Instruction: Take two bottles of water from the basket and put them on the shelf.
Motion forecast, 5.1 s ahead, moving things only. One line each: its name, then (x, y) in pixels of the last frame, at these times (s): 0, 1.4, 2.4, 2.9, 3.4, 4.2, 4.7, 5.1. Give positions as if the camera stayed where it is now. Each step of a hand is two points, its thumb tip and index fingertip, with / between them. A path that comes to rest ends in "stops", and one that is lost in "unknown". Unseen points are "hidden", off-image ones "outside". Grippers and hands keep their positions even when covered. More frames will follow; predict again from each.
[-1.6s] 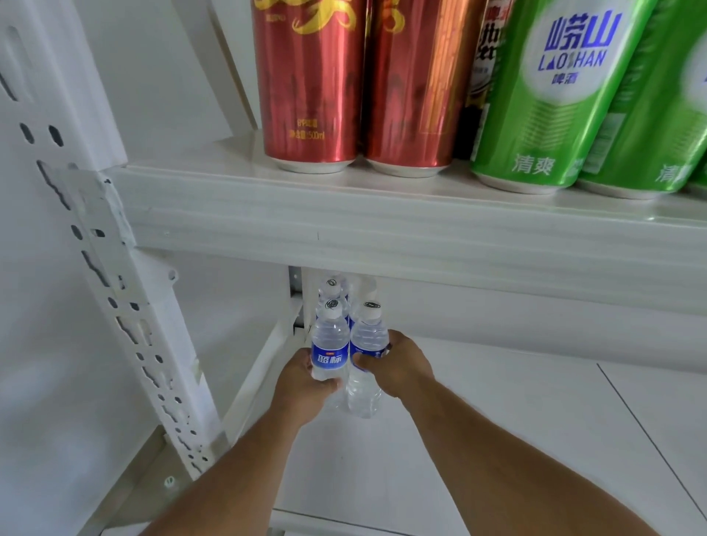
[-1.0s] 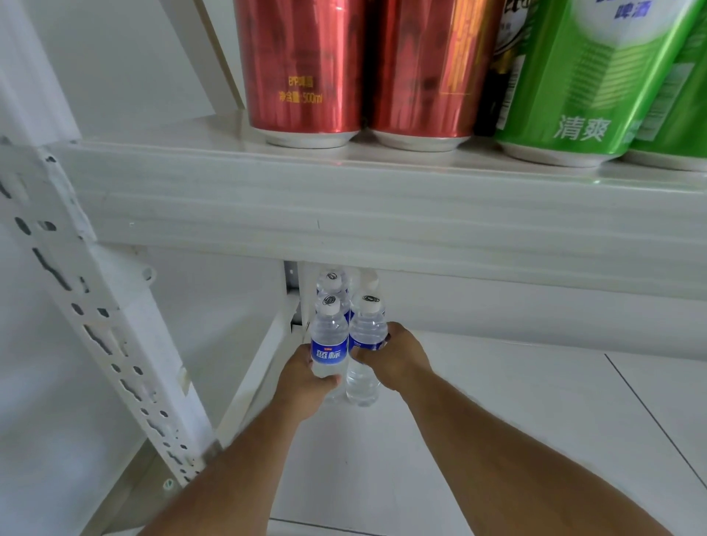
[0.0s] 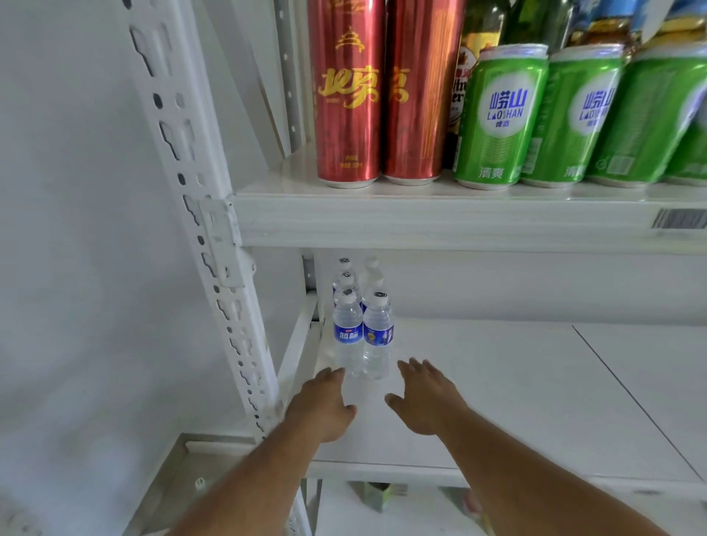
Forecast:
left hand: (357, 402)/(341, 362) outside outside outside outside outside outside outside
right hand: (387, 390)/(403, 355) outside outside outside outside outside outside outside

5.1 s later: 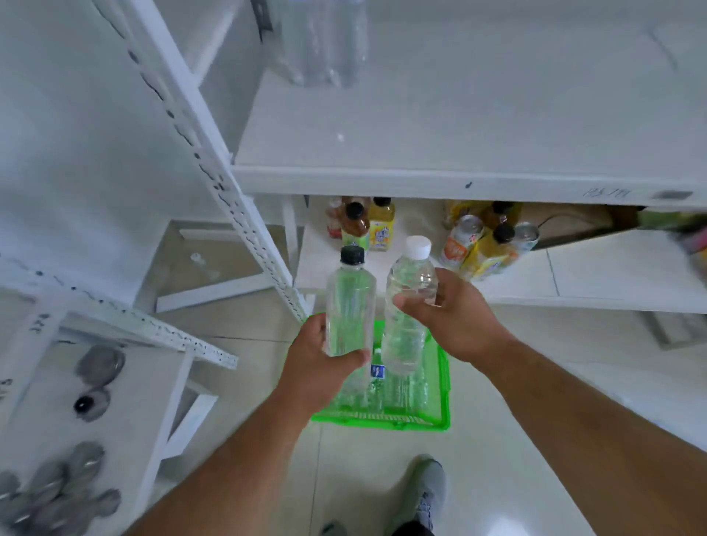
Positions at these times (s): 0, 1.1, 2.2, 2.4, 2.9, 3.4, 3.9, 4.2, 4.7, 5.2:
clear bottle with black cap: (350, 326) (350, 122) (277, 15) (279, 10) (288, 11) (294, 24) stops
unlabeled bottle with white cap: (409, 307) outside outside outside outside outside (346, 10) (348, 16) stops
left hand: (366, 357)/(346, 326) (410, 213)/(351, 116) (308, 64)/(269, 15) (307, 55)/(274, 11) (313, 58)/(287, 18) (312, 68)/(291, 36) (320, 61)/(293, 60) (310, 86)/(271, 70) (311, 113)/(280, 66) (381, 322)/(366, 269)

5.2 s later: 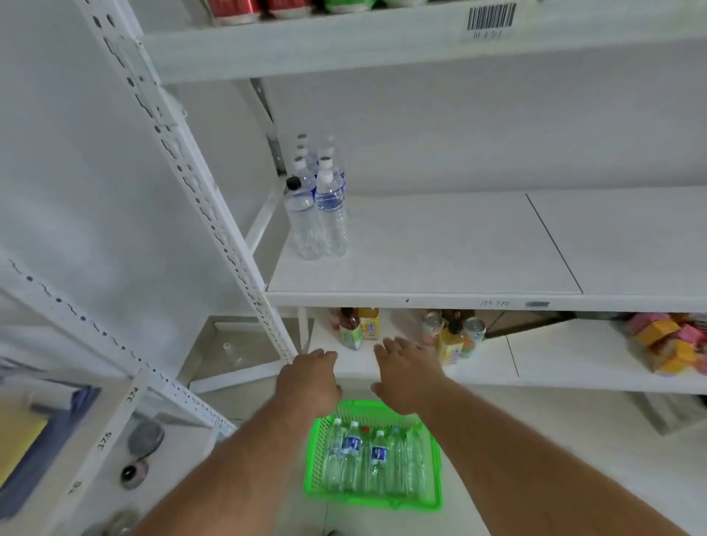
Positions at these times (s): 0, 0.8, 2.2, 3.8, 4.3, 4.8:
unlabeled bottle with white cap: (334, 455) (334, 455) (334, 455) (334, 448) (338, 433) (321, 391)
water bottle with blue label: (351, 455) (351, 455) (351, 455) (350, 456) (357, 431) (348, 387)
left hand: (338, 384)/(334, 354) (301, 485)/(302, 451) (344, 463)/(333, 451) (341, 460)/(327, 453) (347, 446)/(340, 440) (328, 417)/(320, 398)
right hand: (371, 381)/(380, 346) (368, 486)/(388, 458) (364, 461)/(379, 456) (340, 441)/(355, 442) (353, 423)/(355, 424) (342, 378)/(346, 376)

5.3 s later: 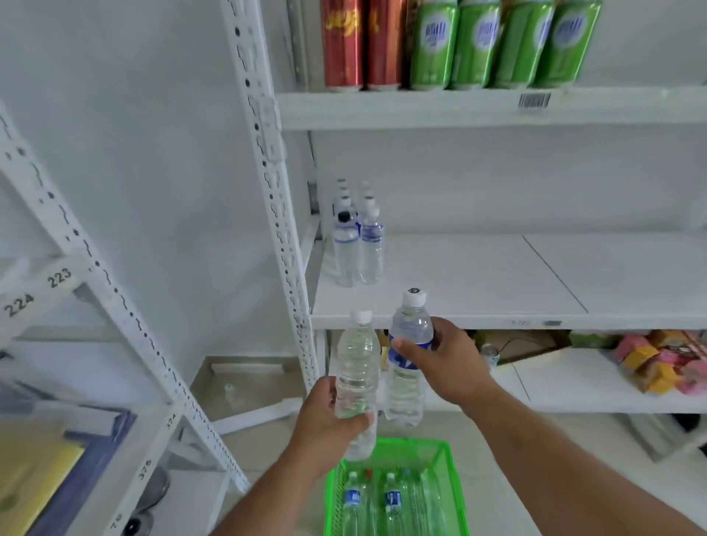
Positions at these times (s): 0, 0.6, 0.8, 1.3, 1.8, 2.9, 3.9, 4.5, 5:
unlabeled bottle with white cap: (357, 385) (378, 343) (382, 334) (356, 300) (345, 275) (347, 271) (340, 267) stops
water bottle with blue label: (409, 358) (438, 312) (440, 300) (410, 272) (383, 256) (373, 261) stops
left hand: (373, 422)/(354, 388) (405, 372)/(386, 340) (409, 360)/(394, 331) (375, 315)/(363, 294) (355, 285)/(345, 265) (356, 277)/(344, 260) (370, 323)/(350, 299) (410, 426)/(391, 389) (404, 483)/(390, 450)
right hand: (397, 342)/(405, 335) (432, 293)/(437, 284) (436, 279)/(441, 271) (400, 253)/(408, 244) (371, 239)/(379, 231) (362, 250)/(369, 238) (405, 308)/(413, 295) (450, 422)/(453, 390) (444, 487)/(451, 460)

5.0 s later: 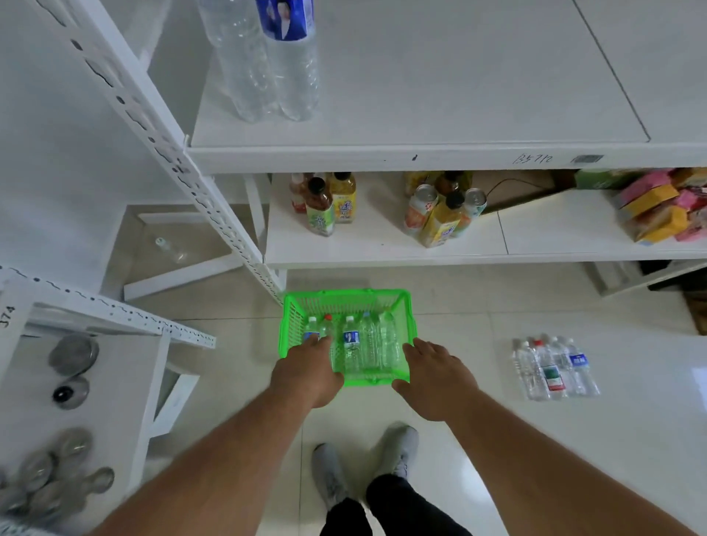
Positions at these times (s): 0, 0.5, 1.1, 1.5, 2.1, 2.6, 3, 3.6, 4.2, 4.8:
water bottle with blue label: (351, 344) (351, 344) (351, 344) (351, 344) (350, 341) (351, 343) (347, 336) (337, 307) (366, 275) (662, 127)
clear bottle with lime-green cap: (388, 339) (388, 339) (388, 339) (388, 339) (375, 338) (377, 338) (374, 336) (389, 298) (663, 208) outside
left hand: (343, 373)/(330, 332) (365, 357)/(347, 332) (360, 355)/(345, 341) (356, 348)/(342, 337) (357, 345)/(351, 344) (358, 349)/(352, 348) (353, 347)/(347, 342) (350, 332)/(334, 310) (393, 318)/(360, 247) (580, 209)/(558, 136)
right hand: (393, 377)/(407, 341) (400, 351)/(413, 336) (383, 347)/(397, 340) (376, 340)/(389, 333) (366, 331)/(386, 330) (367, 324)/(385, 326) (366, 324)/(379, 326) (375, 282)/(392, 282) (612, 111)/(622, 139) outside

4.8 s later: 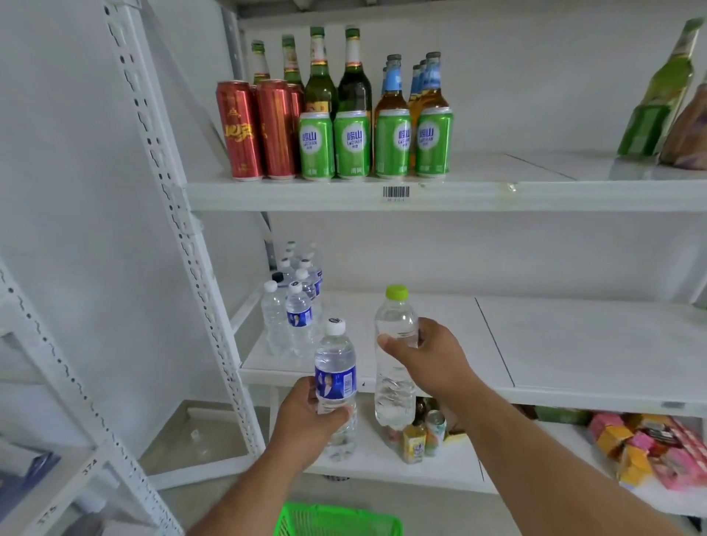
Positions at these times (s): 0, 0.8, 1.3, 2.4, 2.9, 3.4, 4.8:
water bottle with blue label: (336, 389) (334, 316) (343, 288) (341, 271) stops
clear bottle with lime-green cap: (395, 358) (374, 296) (372, 280) (359, 270) stops
left hand: (349, 413)/(337, 387) (344, 328)/(334, 316) (350, 301)/(342, 291) (348, 281)/(339, 274) (348, 285)/(331, 274) (359, 316)/(349, 298) (248, 501)/(255, 468)
right hand: (383, 334)/(398, 344) (363, 280)/(374, 277) (363, 270)/(371, 264) (353, 265)/(360, 260) (358, 270)/(374, 260) (356, 300)/(365, 288) (305, 511)/(330, 483)

